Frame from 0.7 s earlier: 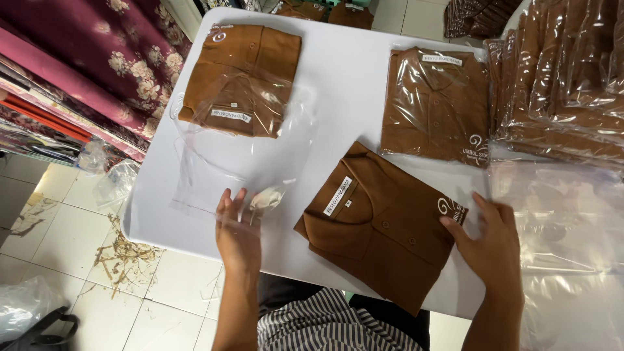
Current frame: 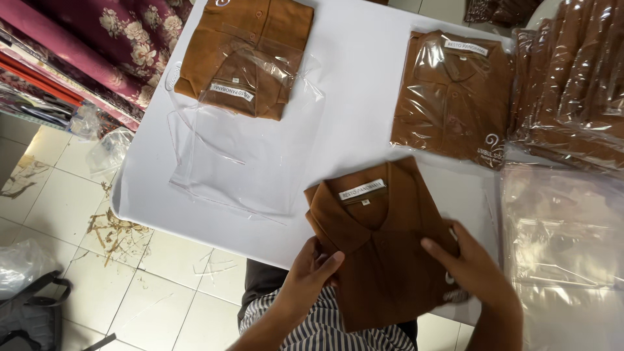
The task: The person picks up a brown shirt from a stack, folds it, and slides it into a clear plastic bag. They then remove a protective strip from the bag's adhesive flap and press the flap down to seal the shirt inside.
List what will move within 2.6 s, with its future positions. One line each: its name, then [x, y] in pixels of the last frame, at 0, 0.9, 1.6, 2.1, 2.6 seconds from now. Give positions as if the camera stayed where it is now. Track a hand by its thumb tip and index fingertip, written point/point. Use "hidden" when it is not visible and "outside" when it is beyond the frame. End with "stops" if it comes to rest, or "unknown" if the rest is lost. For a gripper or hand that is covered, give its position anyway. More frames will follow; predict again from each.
folded brown polo shirt: [385, 244] [383, 249] [374, 254] [376, 247] [377, 243]
left hand: [340, 252]/[333, 239] [326, 234]/[322, 200] [312, 218]/[331, 199] [313, 212]/[351, 211] [358, 228]/[349, 193]
right hand: [425, 242]/[429, 227] [445, 253]/[432, 240] [460, 252]/[425, 230] [448, 246]/[431, 252] [395, 257]/[403, 210]

